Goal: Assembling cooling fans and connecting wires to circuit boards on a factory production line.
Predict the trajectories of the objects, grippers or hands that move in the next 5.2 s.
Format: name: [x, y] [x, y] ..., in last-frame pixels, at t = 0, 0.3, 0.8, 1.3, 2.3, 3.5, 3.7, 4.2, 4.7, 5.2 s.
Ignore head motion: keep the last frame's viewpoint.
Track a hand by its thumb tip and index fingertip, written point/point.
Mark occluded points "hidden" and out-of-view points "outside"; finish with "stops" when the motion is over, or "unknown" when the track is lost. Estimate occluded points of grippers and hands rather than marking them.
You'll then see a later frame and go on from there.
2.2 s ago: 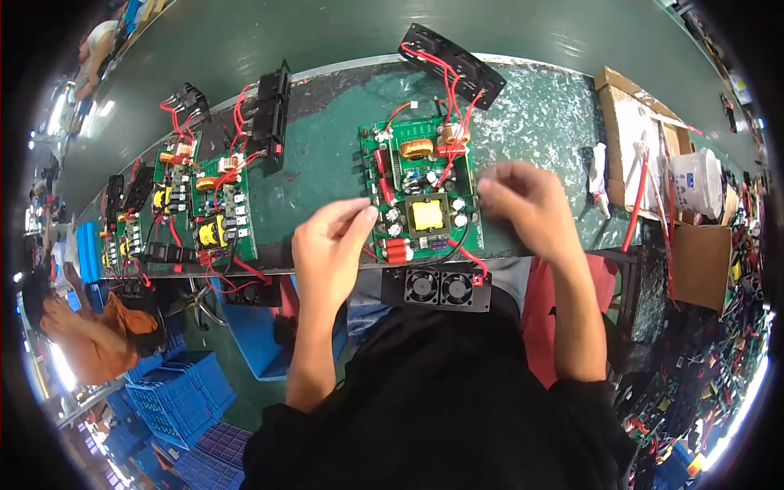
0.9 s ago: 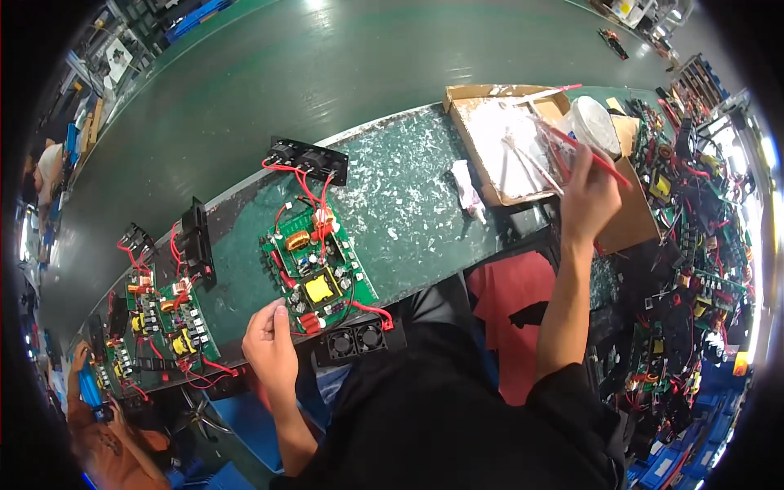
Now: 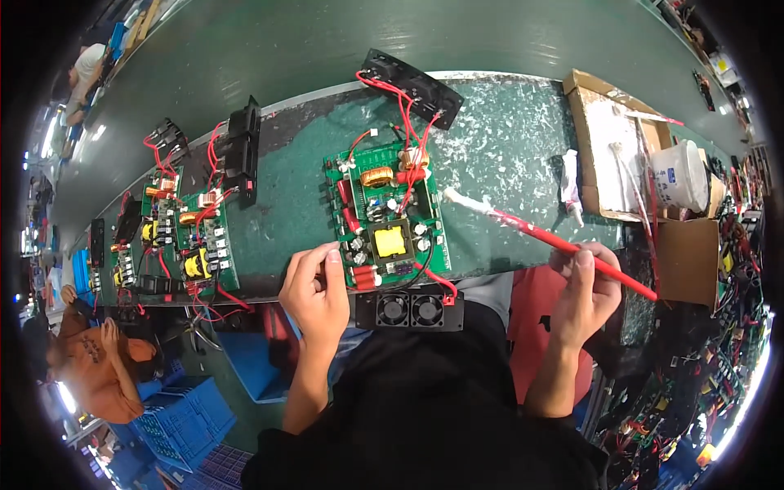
red-handled brush: [551, 241] [539, 239] [543, 238] [542, 248] [545, 258] [665, 239] [647, 208] [377, 286] [384, 290] [367, 286]
left hand: [333, 252]/[334, 244] [334, 253]/[334, 246] [333, 255]/[332, 247] [331, 255]/[331, 247] [330, 255]/[329, 247] [345, 283]/[342, 273] [367, 293]/[359, 289] [380, 296]/[372, 294] stops
right hand: [588, 251]/[582, 245] [579, 247]/[571, 242] [580, 249]/[572, 242] [576, 257]/[570, 250] [576, 269]/[573, 263] [670, 232]/[673, 226] [686, 241]/[688, 222] [412, 297]/[448, 267] [412, 305]/[434, 287] [380, 297]/[403, 291]

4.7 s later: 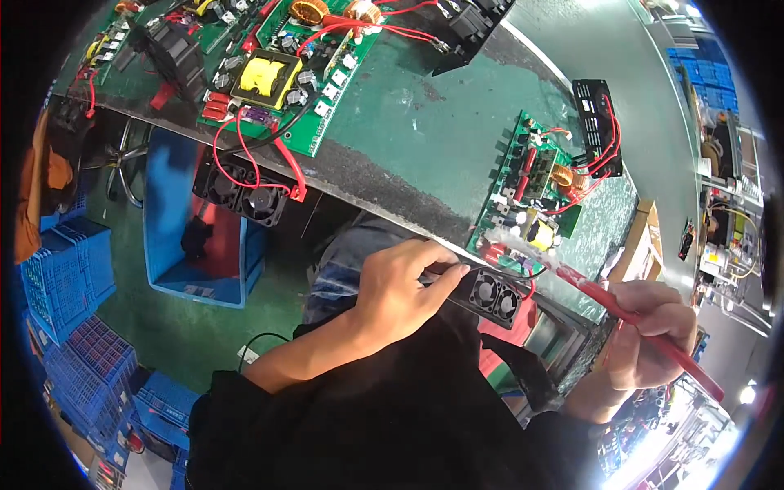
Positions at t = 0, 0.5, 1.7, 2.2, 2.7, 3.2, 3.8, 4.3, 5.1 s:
green circuit board with wired fan and socket panels: [533, 198] [533, 198] [533, 198] [533, 198] [533, 198] [533, 198] [535, 201] [538, 213] [551, 227]
red-handled brush: [606, 300] [602, 291] [600, 281] [615, 265] [629, 279] [627, 303] [615, 307] stops
left hand: [465, 268]/[456, 259] [465, 268]/[457, 261] [461, 269]/[454, 259] [461, 269]/[453, 260] [451, 271]/[447, 261] [434, 263]/[444, 254] [478, 258]/[507, 252] [494, 261]/[514, 257] [518, 311]/[529, 297]
right hand: [624, 322]/[644, 318] [614, 307]/[631, 312] [604, 302]/[631, 307] [622, 286]/[640, 295] [652, 305]/[662, 315] [629, 315]/[639, 302] [493, 269]/[504, 264] [516, 280]/[522, 280] [535, 315]/[530, 304]

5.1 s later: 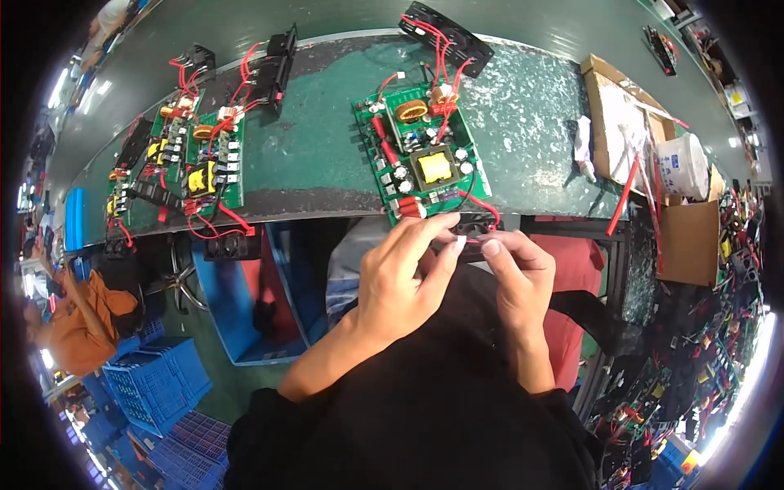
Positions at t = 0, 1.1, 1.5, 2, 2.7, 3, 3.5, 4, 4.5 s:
left hand: [458, 243]/[455, 224] [419, 241]/[413, 233] [410, 243]/[403, 234] [414, 247]/[406, 239] [419, 246]/[401, 230] [460, 274]/[456, 235] [457, 275]/[449, 242] [414, 239]/[426, 216] [415, 234]/[428, 222]
right hand: [493, 241]/[486, 234] [462, 211]/[450, 200] [469, 213]/[451, 202] [473, 211]/[455, 198] [481, 216]/[469, 201] [534, 249]/[528, 235] [525, 235]/[502, 219] [493, 234]/[474, 229] [494, 232]/[506, 224]

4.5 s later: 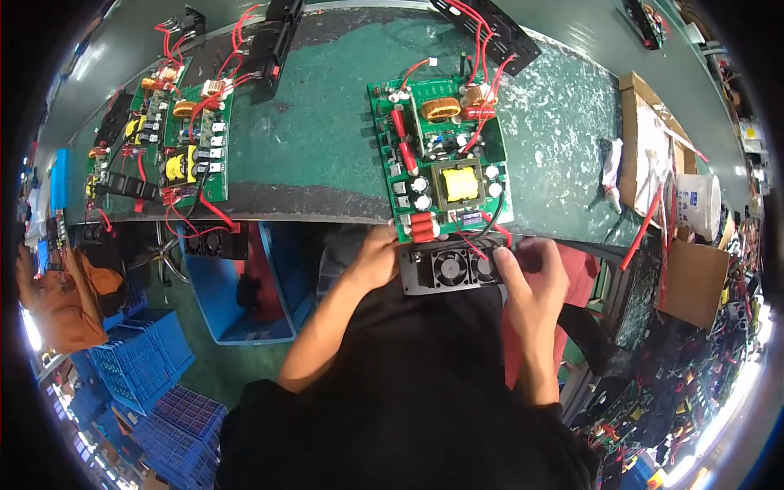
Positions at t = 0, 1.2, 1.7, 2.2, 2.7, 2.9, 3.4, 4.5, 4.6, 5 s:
white glue tube: [611, 171] [611, 171] [611, 171] [611, 171] [611, 171] [611, 171] [611, 171] [610, 164] [614, 161] [641, 159]
left hand: [417, 235]/[432, 223] [484, 363]/[444, 374] [467, 293]/[480, 282] [466, 253]/[444, 255] [443, 242]/[432, 240] [440, 235]/[429, 236] [446, 236]/[433, 239] [434, 228]/[416, 235] [436, 228]/[418, 235] [440, 240]/[430, 242]
right hand: [506, 248]/[517, 238] [549, 277]/[538, 272] [491, 296]/[502, 281] [496, 236]/[500, 228] [472, 235]/[463, 222] [477, 233]/[467, 221] [489, 233]/[474, 218] [615, 165]/[628, 168] [614, 175]/[629, 174] [612, 161]/[610, 163]

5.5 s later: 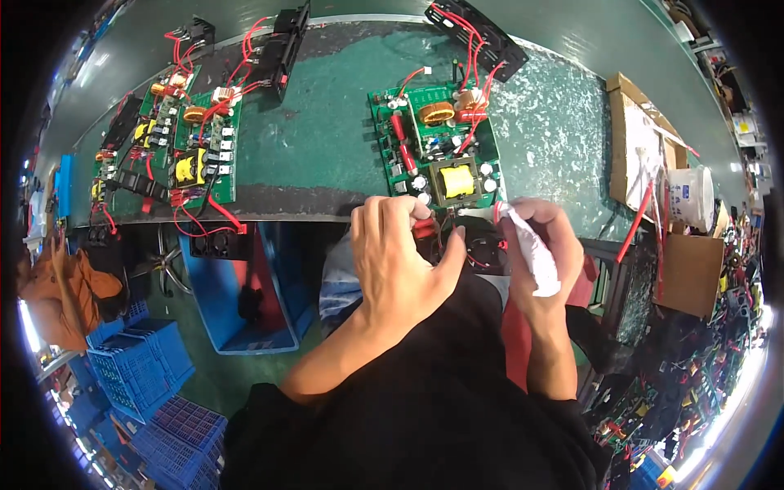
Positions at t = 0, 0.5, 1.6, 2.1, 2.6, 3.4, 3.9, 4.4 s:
green circuit board with wired fan and socket panels: [440, 152] [437, 151] [437, 150] [439, 153] [431, 148] [244, 139] [197, 140] [197, 140]
white glue tube: [530, 249] [494, 265] [475, 269] [638, 186] [601, 150] stops
left hand: [457, 229]/[425, 212] [436, 215]/[421, 221] [437, 219]/[425, 224] [437, 229]/[418, 230] [396, 229]/[406, 232] [258, 229]/[263, 217] [240, 266]/[256, 258] [368, 246]/[372, 257]
right hand: [510, 219]/[517, 211] [498, 238]/[503, 215] [496, 240]/[499, 224] [626, 175]/[625, 174] [509, 173]/[501, 157] [274, 164]/[286, 133] outside outside

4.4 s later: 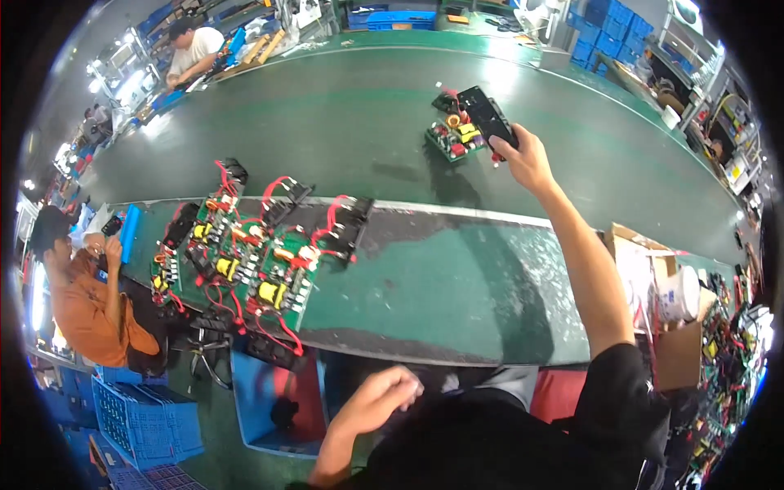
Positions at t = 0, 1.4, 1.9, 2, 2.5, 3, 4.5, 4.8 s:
green circuit board with wired fan and socket panels: [461, 132] [486, 326] stops
left hand: [416, 384]/[418, 392] [447, 360]/[439, 352] [455, 360]/[451, 357] [456, 360]/[450, 357] [455, 367]/[448, 357] [451, 355]/[446, 350] [452, 341]/[447, 339] [451, 347]/[448, 343]
right hand: [496, 137]/[502, 141] [533, 338]/[532, 334] [534, 342]/[534, 336] [534, 343]/[535, 336] [531, 346]/[533, 339] [528, 336]/[532, 336] [534, 346]/[533, 337] [531, 350]/[532, 338]

